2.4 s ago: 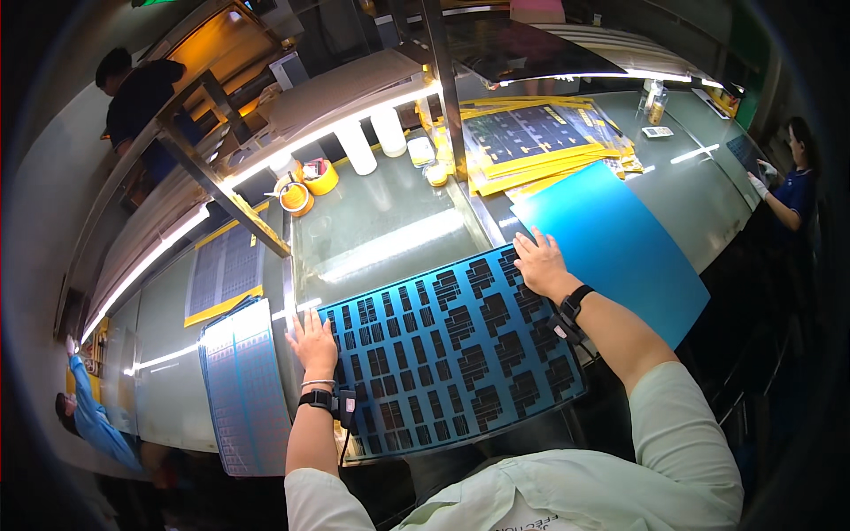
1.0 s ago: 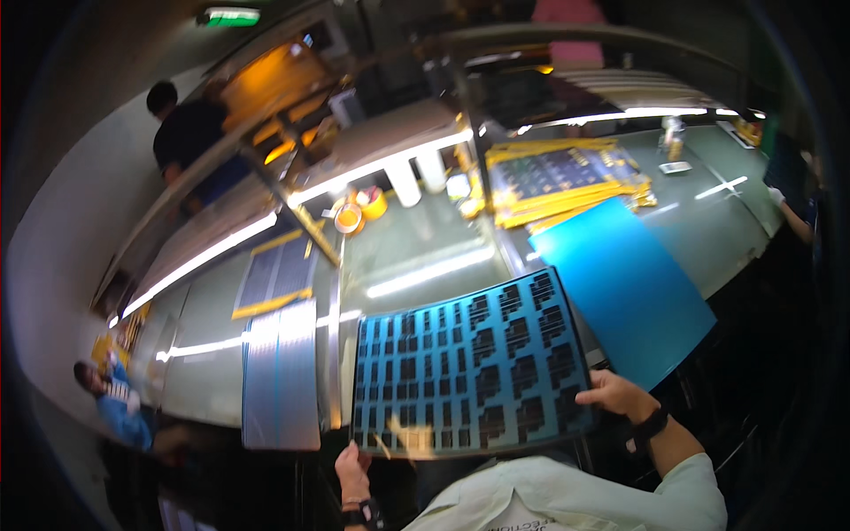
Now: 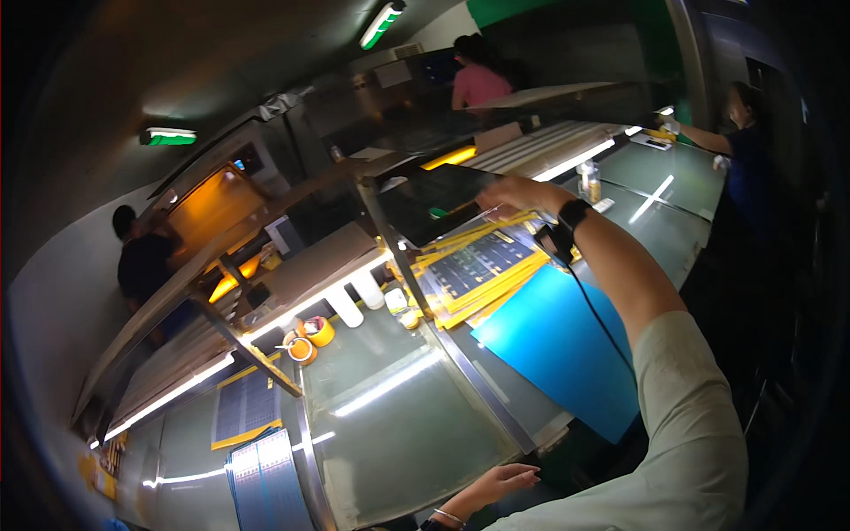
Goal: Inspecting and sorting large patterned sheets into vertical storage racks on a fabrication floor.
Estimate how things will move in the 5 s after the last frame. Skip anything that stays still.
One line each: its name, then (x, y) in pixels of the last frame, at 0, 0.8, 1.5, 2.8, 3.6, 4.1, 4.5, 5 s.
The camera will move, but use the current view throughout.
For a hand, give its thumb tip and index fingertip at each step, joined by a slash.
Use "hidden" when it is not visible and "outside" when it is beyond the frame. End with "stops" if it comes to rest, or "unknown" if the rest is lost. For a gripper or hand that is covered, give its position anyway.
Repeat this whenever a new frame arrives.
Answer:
plain blue panel: (564, 345) (587, 389) (745, 381) (673, 427) hidden hidden hidden hidden
plain blue panel: hidden hidden hidden hidden hidden hidden (691, 435) (725, 350)
left hand: (530, 474)/(537, 470) (460, 512)/(463, 515) (443, 515)/(445, 517) (435, 518)/(435, 520) (419, 525)/(417, 527) outside (385, 525)/(398, 530) (451, 518)/(454, 520)
right hand: (487, 202)/(483, 208) (623, 427)/(618, 429) (710, 452)/(710, 456) (630, 465)/(632, 468) (654, 462)/(655, 470) (642, 476)/(641, 481) (688, 450)/(687, 460) (758, 415)/(756, 402)

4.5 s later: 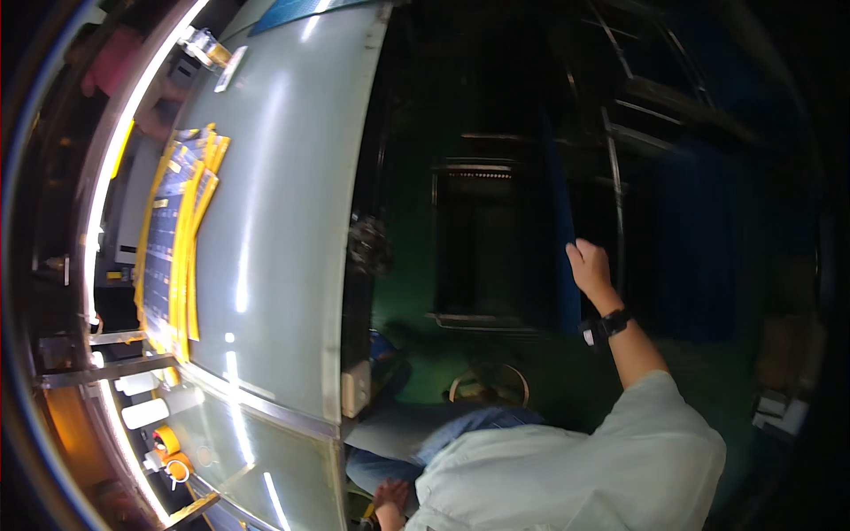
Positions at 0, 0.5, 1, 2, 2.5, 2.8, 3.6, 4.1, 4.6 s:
plain blue panel: (560, 219) (526, 139) (276, 335) (329, 414) (338, 414) (335, 420) (308, 444) stops
plain blue panel: hidden hidden (74, 321) (80, 301) (129, 358) (187, 321) (275, 279) (289, 294) (296, 282)
clear film with black circuit pattern: hidden hidden hidden (99, 258) (178, 281) (234, 264) (294, 258) (239, 276) (254, 297)
left hand: (378, 484)/(390, 477) (389, 470)/(396, 462) (303, 465)/(312, 447) (321, 509)/(334, 512) (316, 512)/(328, 510) (313, 515)/(324, 510) (313, 406)/(273, 392) (340, 341)/(301, 320) (360, 323)/(317, 304)
right hand: (569, 245)/(577, 254) (675, 252)/(658, 221) (376, 411)/(365, 408) (116, 230)/(120, 234) (275, 252)/(267, 252) (353, 252)/(342, 253) (416, 349)/(404, 320) (317, 223)/(321, 221) (357, 315)/(355, 305)

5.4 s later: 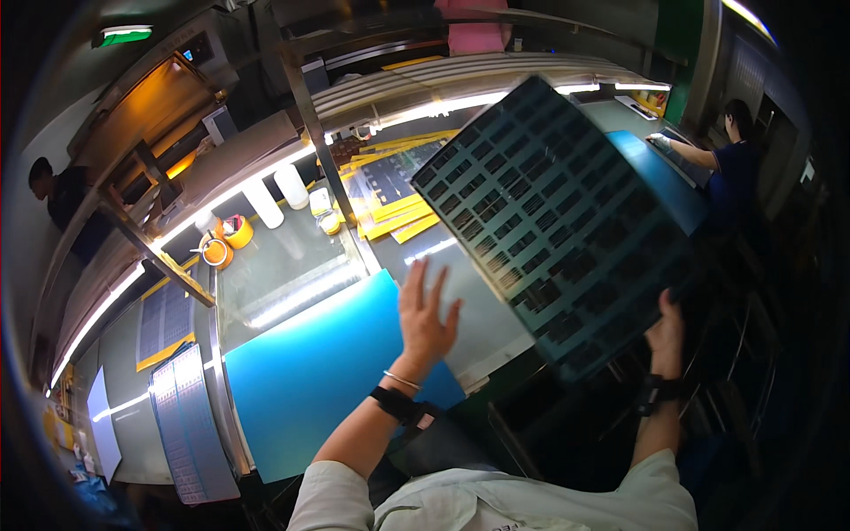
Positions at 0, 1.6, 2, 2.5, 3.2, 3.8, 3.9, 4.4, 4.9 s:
plain blue panel: (558, 226) (521, 286) stops
clear film with blocky black pattern: hidden (551, 211) (491, 317) (396, 325) (334, 379) (334, 377) (331, 380) (338, 385) (338, 384)
left hand: (457, 299)/(446, 267) (506, 361)/(499, 317) (351, 289)/(391, 300) (293, 347)/(298, 343) (218, 377)/(222, 378) (226, 374)/(229, 375) (229, 373)/(232, 375) (248, 366)/(234, 354) (249, 365)/(240, 356)
right hand: (669, 289)/(660, 275) (702, 287)/(699, 281) (627, 358)/(628, 343) (548, 370)/(549, 362) (464, 399)/(475, 397) (465, 398)/(475, 394) (467, 397)/(476, 392) (486, 398)/(493, 394) (474, 391)/(470, 362)

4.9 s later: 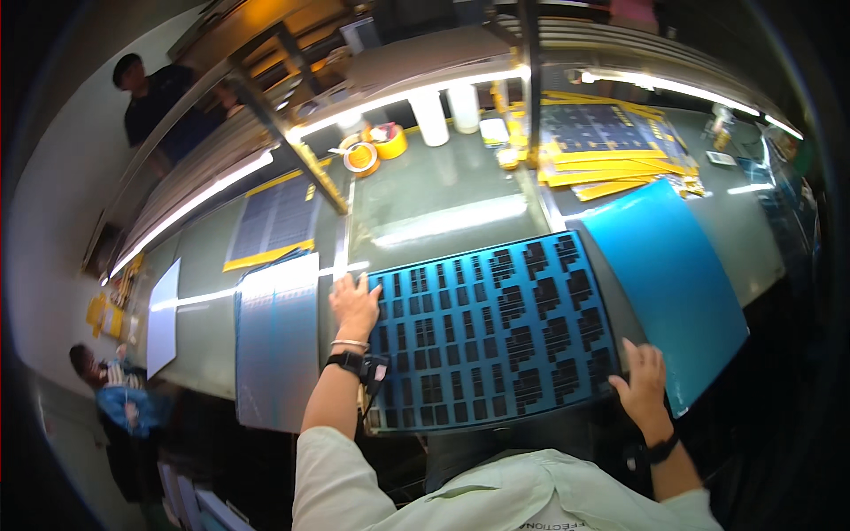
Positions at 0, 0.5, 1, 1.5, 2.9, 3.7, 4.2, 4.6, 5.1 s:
plain blue panel: (671, 285) (671, 285) (671, 285) (671, 285) (660, 281) (686, 299) (672, 299) (649, 307) (663, 299)
clear film with black circuit pattern: hidden hidden hidden hidden hidden (690, 302) (673, 299) (711, 278) (768, 286)
left hand: (374, 288)/(364, 275) (375, 292)/(360, 276) (376, 290)/(352, 276) (388, 437)/(362, 419) (441, 377)/(416, 334) (607, 270)/(649, 265) (591, 287)/(626, 289) (621, 297)/(633, 307) (635, 301)/(627, 309)
right hand: (616, 377)/(626, 347) (570, 254)/(573, 231) (609, 390)/(617, 353) (632, 367)/(616, 346) (717, 344)/(718, 349) (687, 405)/(704, 372) (635, 415)/(642, 411) (755, 320)/(753, 316) unknown

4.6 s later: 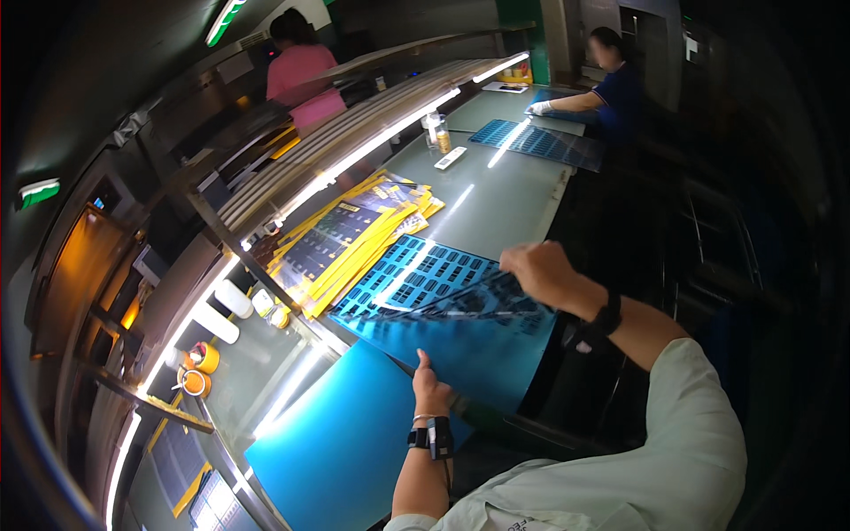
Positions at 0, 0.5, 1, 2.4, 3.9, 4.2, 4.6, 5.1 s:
plain blue panel: (452, 332) (460, 315) (441, 301) stops
clear film with black circuit pattern: (438, 285) (466, 248) (460, 368) (344, 446) (362, 448) stops
left hand: (420, 348)/(440, 343) (437, 339)/(445, 345) (342, 389)/(366, 378) (230, 465)/(236, 469) (270, 466)/(253, 459) (271, 470)/(255, 463) (272, 473)/(256, 466) (325, 520)/(290, 515)
right hand: (513, 262)/(510, 262) (606, 262)/(600, 262) (602, 311)/(595, 304) (480, 419)/(488, 417) (412, 357)/(391, 348) (383, 347)/(366, 335) (411, 355)/(389, 342) (494, 389)/(488, 386)

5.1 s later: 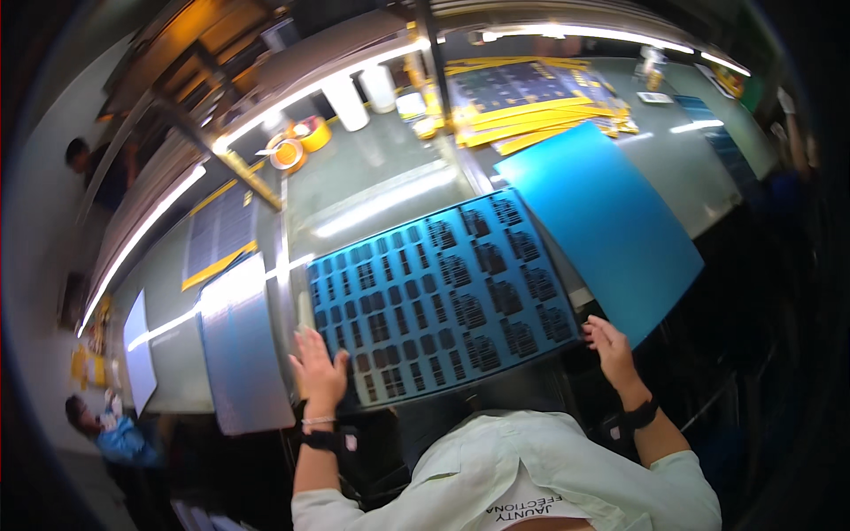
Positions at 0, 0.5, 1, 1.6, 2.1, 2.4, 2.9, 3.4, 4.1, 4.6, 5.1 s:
plain blue panel: (438, 303) (420, 309) (502, 110) outside hidden hidden hidden hidden hidden hidden hidden
plain blue panel: (604, 226) (604, 226) (604, 226) (604, 226) (603, 221) (576, 255) (595, 269) (745, 361) (648, 371) (637, 358) (637, 344)
clear film with black circuit pattern: (438, 303) (427, 302) (492, 113) outside hidden hidden hidden hidden hidden hidden hidden
left hand: (346, 354)/(313, 332) (333, 397)/(345, 395) (240, 288)/(259, 261) (434, 302)/(441, 296) (470, 341)/(475, 339) (459, 371)/(462, 372) (461, 352)/(458, 354) (424, 375)/(423, 376) (405, 374)/(403, 375) stops
right hand: (596, 328)/(589, 320) (567, 300)/(554, 302) (670, 277)/(661, 244) outside (676, 233)/(688, 229) (648, 326)/(645, 329) (619, 346)/(613, 339) (709, 395)/(706, 392) (620, 381)/(620, 386) (612, 373)/(613, 378) (616, 366)/(615, 369)

